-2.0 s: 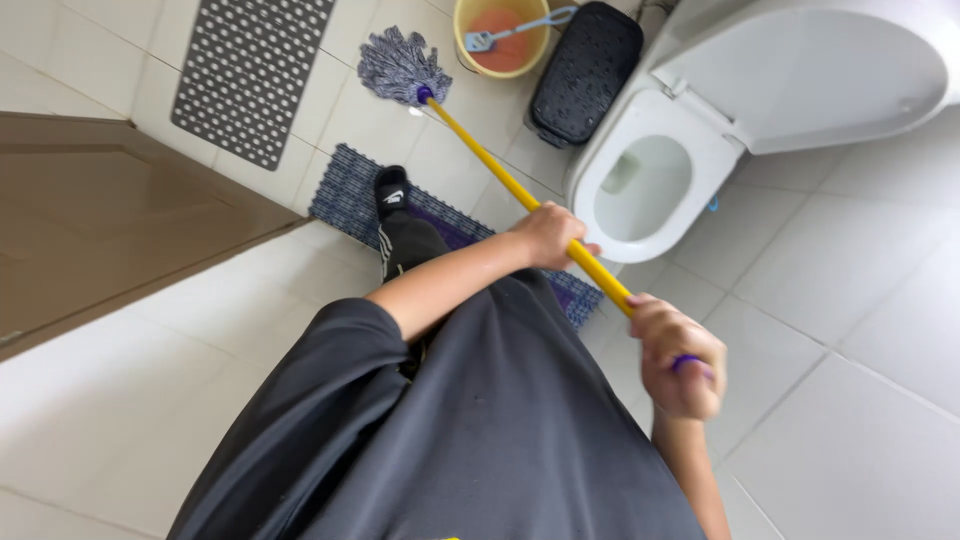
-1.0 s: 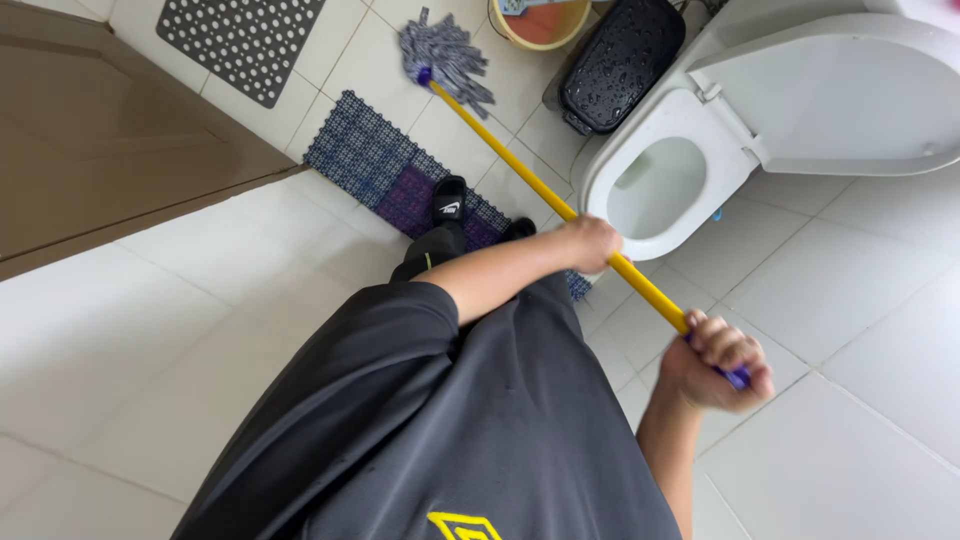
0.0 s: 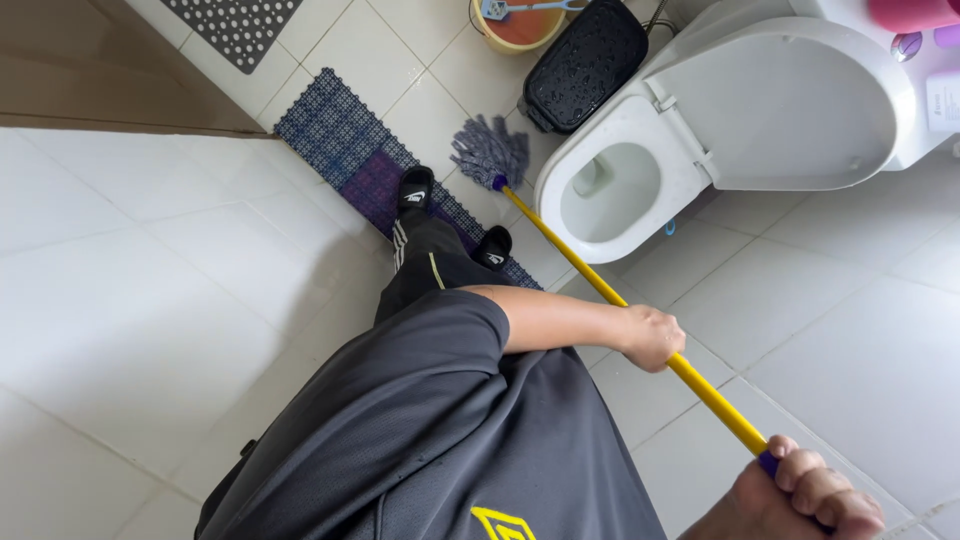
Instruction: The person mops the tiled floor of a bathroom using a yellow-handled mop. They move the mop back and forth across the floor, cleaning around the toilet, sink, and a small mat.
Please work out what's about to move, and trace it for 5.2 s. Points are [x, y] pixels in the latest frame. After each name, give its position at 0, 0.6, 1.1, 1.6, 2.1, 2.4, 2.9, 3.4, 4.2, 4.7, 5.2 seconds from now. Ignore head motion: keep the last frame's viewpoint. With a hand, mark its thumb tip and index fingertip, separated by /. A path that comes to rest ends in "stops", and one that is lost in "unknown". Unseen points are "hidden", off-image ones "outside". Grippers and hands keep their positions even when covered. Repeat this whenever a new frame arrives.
yellow-handled string mop: [578, 262] [428, 119] [345, 66] [555, 198] [555, 191] [485, 79] outside [495, 72] [500, 133] outside outside
left hand: [660, 354]/[658, 350] [531, 215]/[529, 213] [469, 140]/[453, 147] [665, 286]/[631, 279] [633, 301]/[617, 294] [542, 205]/[544, 207] [458, 54]/[458, 21] [573, 235]/[555, 216] [554, 286]/[554, 283] [485, 91]/[477, 85] [439, 55]/[428, 43]
right hand: [887, 512]/[812, 506] [640, 272]/[633, 287] [480, 187]/[500, 205] [776, 405]/[759, 423] [730, 422]/[713, 426] [606, 296]/[597, 297] [451, 47]/[451, 63] [608, 282]/[593, 292] [622, 389]/[602, 394] [492, 122]/[479, 130] [394, 34]/[388, 42]

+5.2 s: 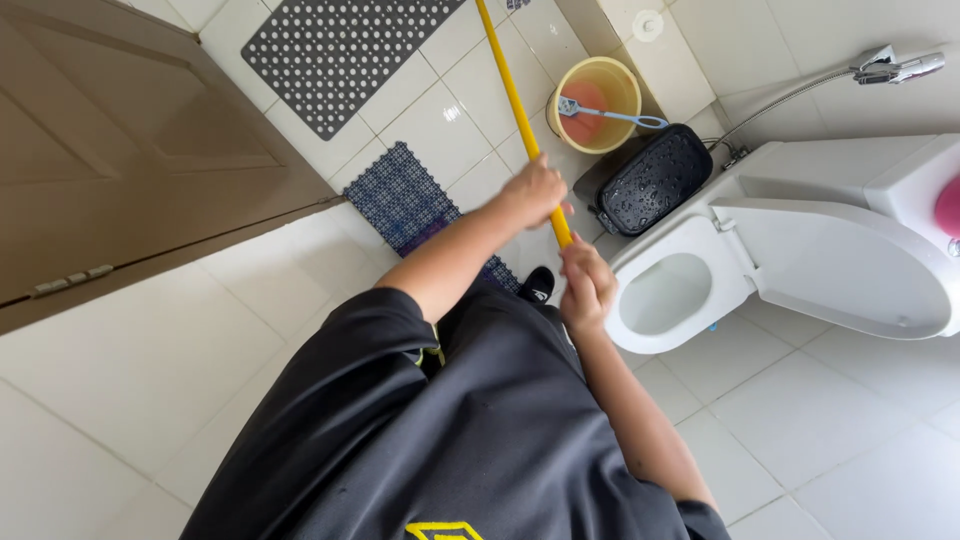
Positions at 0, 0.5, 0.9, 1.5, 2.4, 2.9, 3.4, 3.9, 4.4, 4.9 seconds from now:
yellow-handled string mop: [507, 83] [583, 244] [586, 269] [552, 140] outside outside outside outside outside outside
left hand: [557, 211]/[547, 198] [651, 383]/[638, 360] [636, 400]/[636, 392] [601, 253]/[590, 240] [598, 50]/[593, 56] outside outside outside outside outside
right hand: [575, 262]/[571, 270] [727, 486]/[714, 491] [685, 500]/[685, 508] [619, 316]/[615, 317] [657, 85]/[649, 97] outside outside outside outside outside

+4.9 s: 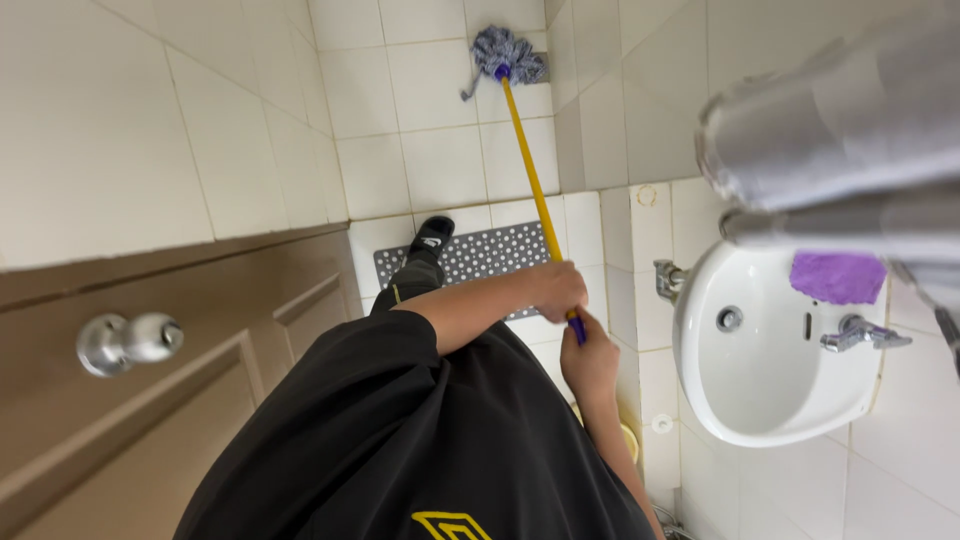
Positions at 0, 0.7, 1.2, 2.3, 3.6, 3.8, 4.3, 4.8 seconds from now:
yellow-handled string mop: [533, 177] [544, 163] [552, 245] [554, 270] [557, 275] [558, 259] [536, 163] [553, 247]
left hand: [562, 314]/[560, 309] [574, 325]/[567, 313] [574, 401]/[572, 398] [603, 447]/[599, 417] [597, 443]/[592, 424] [593, 416]/[588, 408] [550, 296]/[549, 288] [619, 399]/[608, 381]
right hand: [571, 328]/[580, 308] [583, 330]/[590, 320] [586, 430]/[601, 415] [615, 453]/[630, 439] [612, 468]/[628, 448] [615, 441]/[627, 429] [558, 313]/[572, 299] [597, 443]/[609, 422]

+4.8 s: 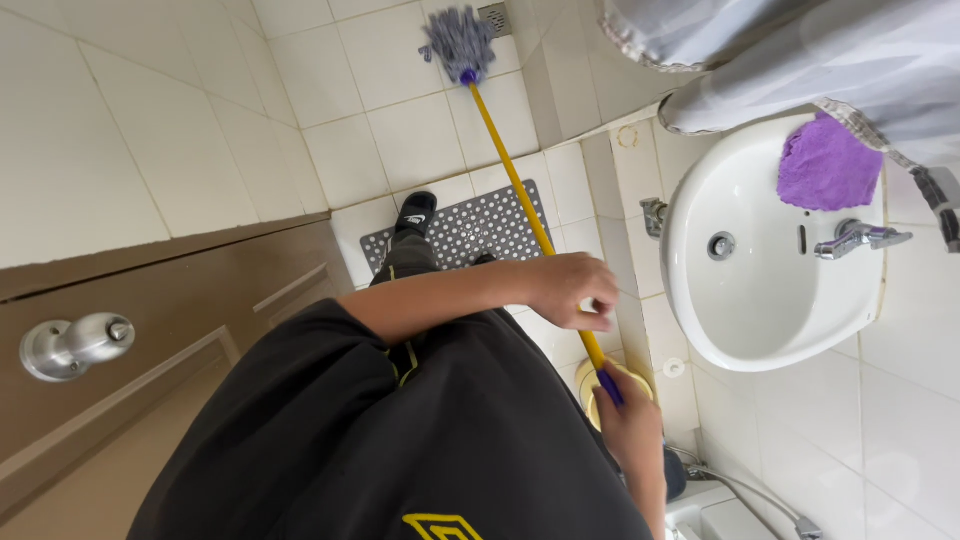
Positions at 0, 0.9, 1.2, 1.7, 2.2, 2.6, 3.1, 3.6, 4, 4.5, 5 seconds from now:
yellow-handled string mop: [519, 186] [484, 122] [501, 178] [471, 129] [440, 91] [527, 207] [495, 192] [360, 202] [348, 302] [365, 380] [340, 241]
left hand: [601, 328]/[588, 311] [600, 297]/[657, 261] [550, 265]/[578, 255] [538, 274]/[548, 236] [510, 232]/[497, 202] [637, 342]/[616, 320] [602, 273]/[588, 272] [403, 252]/[372, 259] [296, 479]/[317, 448] outside [388, 347]/[374, 337]
right hand: [591, 380]/[601, 358] [540, 255]/[548, 240] [581, 384]/[591, 359] [557, 288]/[567, 267] [511, 244]/[522, 218] [665, 372]/[680, 360] [630, 308]/[650, 296] [394, 232]/[364, 178] [353, 375]/[369, 352] [408, 477]/[402, 487] [378, 285]/[382, 272]

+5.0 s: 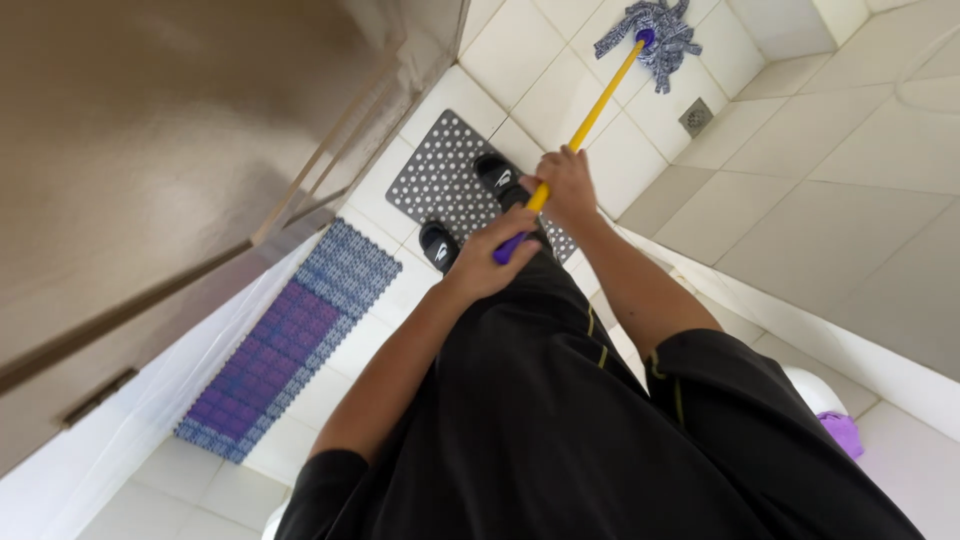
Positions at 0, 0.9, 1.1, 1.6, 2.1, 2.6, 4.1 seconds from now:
yellow-handled string mop: [585, 127] [433, 212] [457, 181] [572, 22] [451, 222] [459, 201] [639, 4]
left hand: [531, 243]/[529, 223] [289, 463]/[334, 450] [343, 384]/[371, 383] [506, 129]/[513, 158] [282, 405]/[318, 408] [301, 403]/[338, 390] [601, 102]/[604, 111]
right hand: [522, 182]/[539, 179] [376, 343]/[378, 341] [406, 295]/[405, 295] [495, 90]/[515, 95] [377, 327]/[386, 315] [373, 294]/[404, 293] [569, 52]/[586, 58]

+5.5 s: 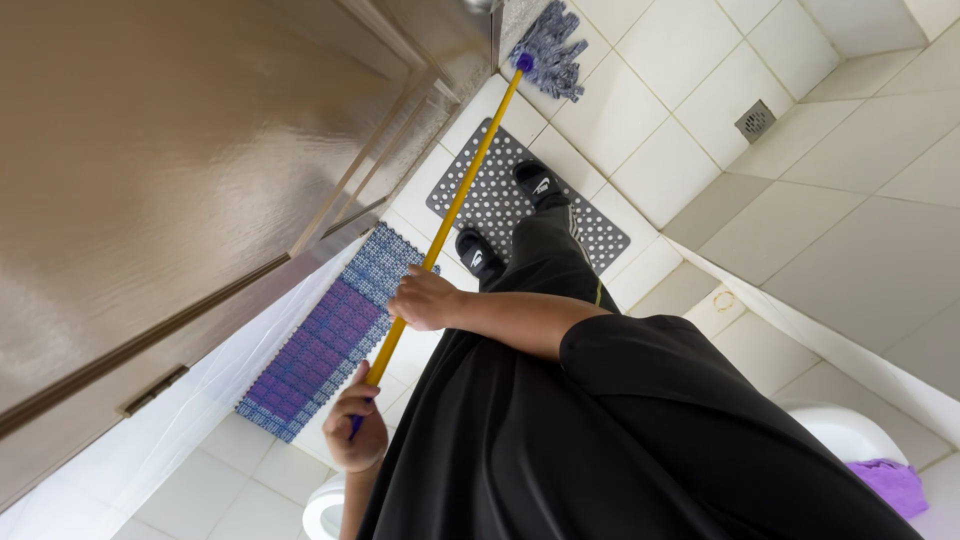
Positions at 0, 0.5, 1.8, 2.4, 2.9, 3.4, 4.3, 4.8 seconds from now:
yellow-handled string mop: [465, 187] outside [535, 175] outside [710, 42] [520, 165] outside [785, 60]
left hand: [342, 412]/[371, 409] [519, 146]/[531, 151] [406, 344]/[427, 340] [626, 89]/[637, 98] [584, 207]/[589, 211] [422, 403]/[439, 403] [618, 116]/[624, 127] [678, 213]/[675, 220]
right hand: [406, 312]/[410, 313] [530, 87]/[544, 80] [447, 298]/[452, 294] [609, 50]/[626, 60] [563, 156]/[583, 158] [443, 325]/[450, 320] [599, 55]/[619, 65] [664, 144]/[680, 157]

